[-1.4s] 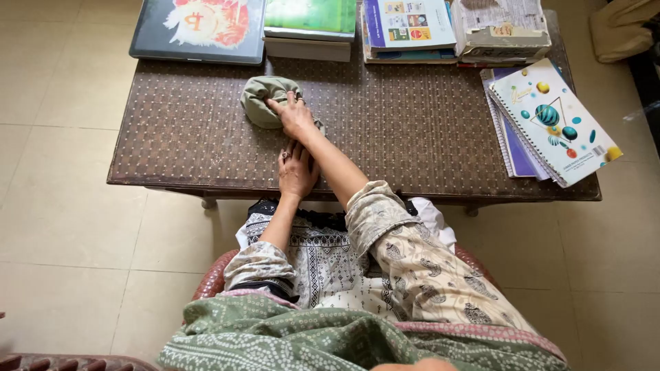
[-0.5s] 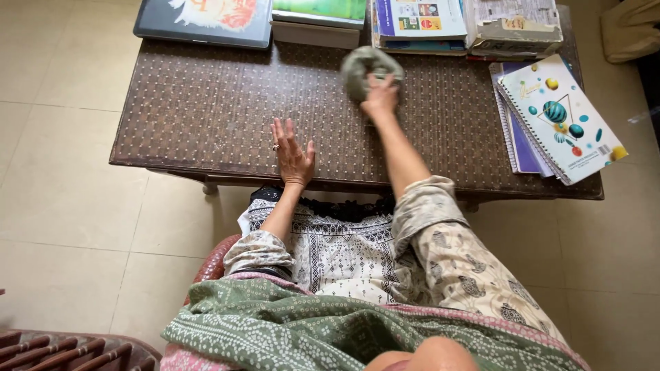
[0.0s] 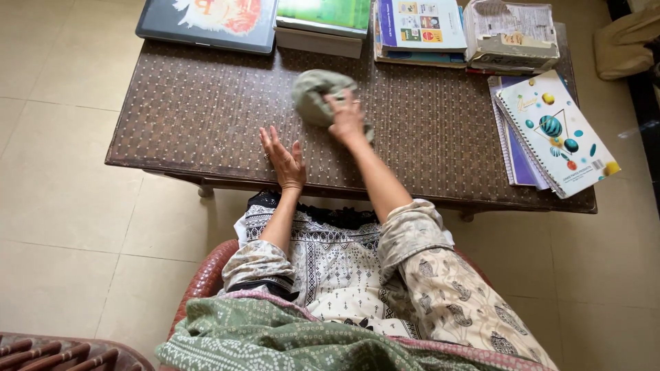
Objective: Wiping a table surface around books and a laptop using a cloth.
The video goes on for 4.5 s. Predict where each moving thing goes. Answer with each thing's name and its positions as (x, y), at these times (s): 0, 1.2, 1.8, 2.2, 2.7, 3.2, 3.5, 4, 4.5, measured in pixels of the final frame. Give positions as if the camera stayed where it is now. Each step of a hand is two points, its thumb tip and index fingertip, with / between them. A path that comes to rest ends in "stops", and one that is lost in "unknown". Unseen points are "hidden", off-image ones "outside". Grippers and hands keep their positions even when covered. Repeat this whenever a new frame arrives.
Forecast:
olive green cloth: (324, 98) (327, 151) (286, 93) (335, 78) (426, 93) (302, 145) (383, 117) (373, 118) (294, 144)
left hand: (296, 141)/(269, 125) (315, 149)/(285, 124) (312, 145)/(282, 126) (307, 144)/(280, 127) (306, 145)/(281, 127) (299, 150)/(269, 130) (297, 147)/(271, 131) (297, 148)/(274, 133) (282, 138)/(259, 129)
right hand: (336, 129)/(326, 97) (350, 168)/(332, 155) (297, 130)/(284, 101) (336, 108)/(336, 78) (410, 122)/(424, 96) (317, 178)/(303, 152) (390, 145)/(383, 120) (385, 147)/(374, 125) (296, 173)/(304, 138)

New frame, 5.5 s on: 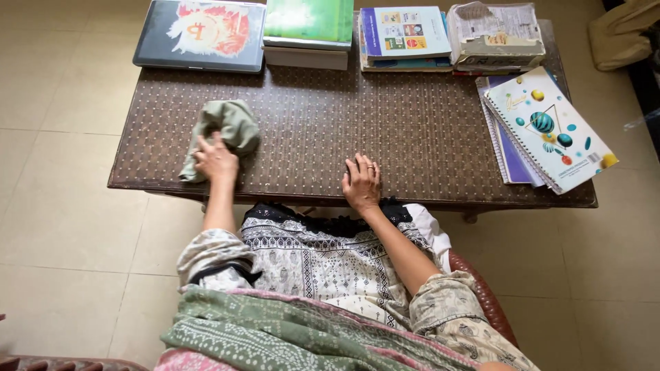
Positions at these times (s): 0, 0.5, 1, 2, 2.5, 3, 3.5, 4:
olive green cloth: (225, 133) (339, 106) (307, 94) (224, 127) (343, 151) (299, 147) (325, 142) (261, 138)
left hand: (224, 153)/(215, 131) (364, 123)/(335, 99) (313, 114)/(299, 89) (231, 151)/(215, 129) (342, 178)/(342, 152) (298, 170)/(294, 140) (331, 162)/(321, 134) (287, 151)/(250, 129)
right hand: (347, 175)/(350, 159) (348, 174)/(351, 158) (356, 176)/(356, 161) (353, 168)/(361, 154) (353, 169)/(371, 145) (333, 187)/(343, 155) (337, 186)/(348, 163) (353, 168)/(365, 150)

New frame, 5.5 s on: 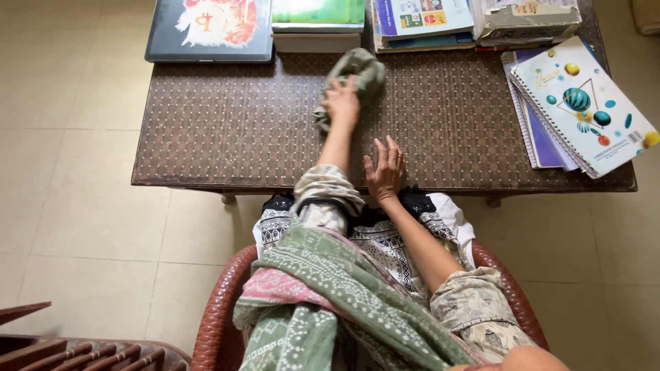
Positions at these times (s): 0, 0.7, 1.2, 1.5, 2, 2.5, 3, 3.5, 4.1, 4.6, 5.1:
olive green cloth: (352, 85) (333, 90) (296, 148) (253, 114) (357, 146) (249, 114) (393, 129) (283, 119) (281, 131) (364, 150) (219, 134)
left hand: (345, 96)/(349, 75) (326, 100)/(329, 83) (279, 157)/(290, 146) (254, 132)/(245, 106) (341, 154)/(360, 138) (252, 131)/(243, 104) (383, 142)/(396, 122) (277, 139)/(276, 111) (269, 145)/(272, 124) (352, 161)/(371, 146) (220, 150)/(203, 140)
right hand: (365, 155)/(377, 138) (367, 154)/(382, 136) (385, 153)/(402, 133) (379, 151)/(395, 132) (383, 149)/(399, 130) (379, 149)/(393, 132) (391, 148)/(417, 128) (386, 146)/(405, 127) (390, 149)/(406, 129) (390, 149)/(406, 130) (395, 147)/(407, 130)

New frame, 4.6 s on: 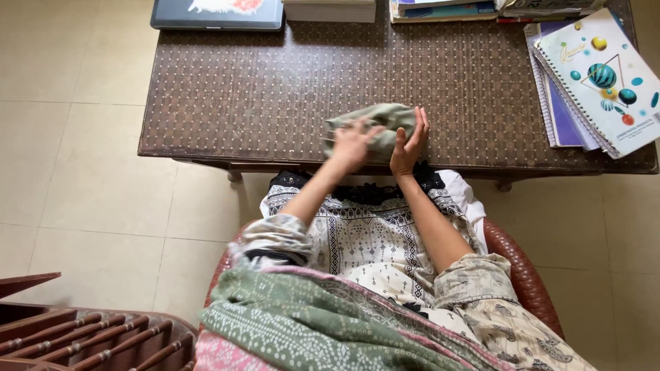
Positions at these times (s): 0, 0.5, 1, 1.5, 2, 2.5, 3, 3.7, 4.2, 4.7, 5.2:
olive green cloth: (374, 130) (225, 114) (255, 79) (380, 62) (211, 99) (399, 86) (388, 79) (475, 42) (423, 45) (386, 46) (475, 54)
left hand: (362, 141)/(382, 125) (227, 130)/(209, 119) (270, 101)/(250, 76) (372, 73)/(379, 53) (231, 110)/(203, 91) (396, 103)/(398, 77) (363, 123)/(359, 98) (365, 145)/(360, 116) stops
right hand: (402, 127)/(418, 107) (407, 124)/(420, 107) (400, 126)/(411, 111) (396, 124)/(406, 111) (397, 123)/(403, 112) (407, 121)/(422, 105) (359, 100)/(383, 77) (474, 55)/(478, 49) (421, 73)/(426, 52) (387, 52)/(400, 52) (465, 78)/(478, 65)

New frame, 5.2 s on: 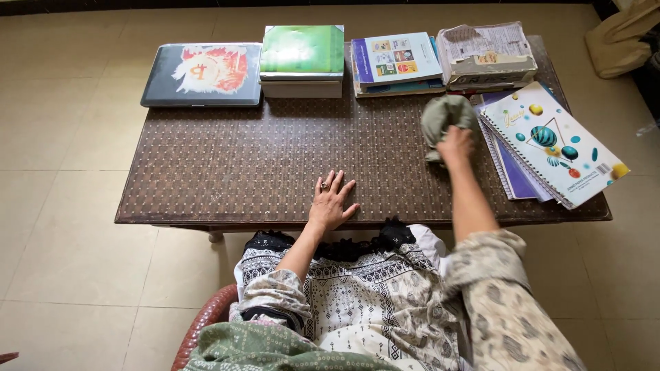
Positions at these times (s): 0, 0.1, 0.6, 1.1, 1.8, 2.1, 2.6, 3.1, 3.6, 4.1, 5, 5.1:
olive green cloth: (447, 123) (462, 141) (428, 135) (320, 149) (335, 152) (337, 149) (293, 136) (341, 159) (299, 159) (361, 161) (365, 170) (352, 178)
left hand: (358, 206)/(352, 180) (358, 206)/(352, 180) (357, 205)/(351, 178) (339, 188)/(331, 160) (341, 176)/(322, 157) (365, 160)/(336, 144) (285, 138)/(269, 130) (334, 169)/(344, 153) (304, 174)/(285, 152) (369, 181)/(353, 141) (369, 185)/(368, 162) (351, 198)/(352, 172)
right hand: (440, 143)/(450, 132) (459, 157)/(465, 156) (417, 150)/(427, 143) (336, 169)/(329, 156) (339, 174)/(341, 169) (330, 194)/(342, 168) (361, 179)/(363, 170) (364, 174)/(380, 160) (338, 192)/(340, 179) (371, 171)/(381, 156) (375, 178)/(389, 161) (376, 178)/(380, 167)

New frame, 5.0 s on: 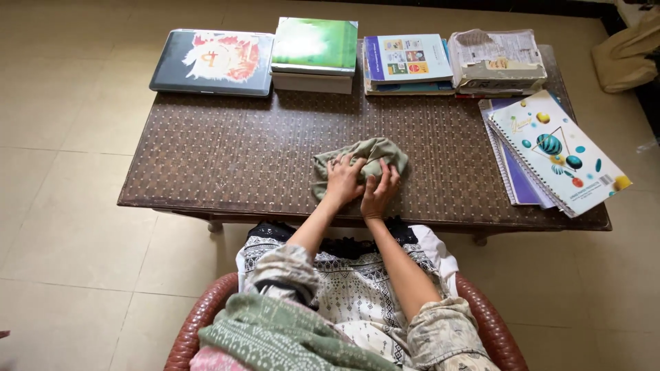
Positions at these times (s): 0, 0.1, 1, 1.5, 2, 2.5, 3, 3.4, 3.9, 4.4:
olive green cloth: (362, 166) (348, 173) (341, 176) (242, 154) (344, 170) (239, 156) (376, 132) (296, 125) (297, 173) (375, 152)
left hand: (366, 182)/(365, 159) (347, 193)/(349, 168) (353, 188)/(350, 162) (261, 165)/(238, 141) (349, 193)/(350, 161) (251, 170)/(234, 143) (386, 149)/(381, 120) (311, 139)/(293, 114) (302, 193)/(300, 157) (381, 158)/(384, 141)
right hand: (371, 175)/(386, 158) (372, 174)/(377, 164) (373, 179)/(376, 175) (370, 175)/(377, 168) (371, 177)/(388, 162) (369, 176)/(378, 164) (369, 174)/(380, 163) (373, 173)/(382, 163) (349, 185)/(363, 166) (392, 172)/(392, 141)

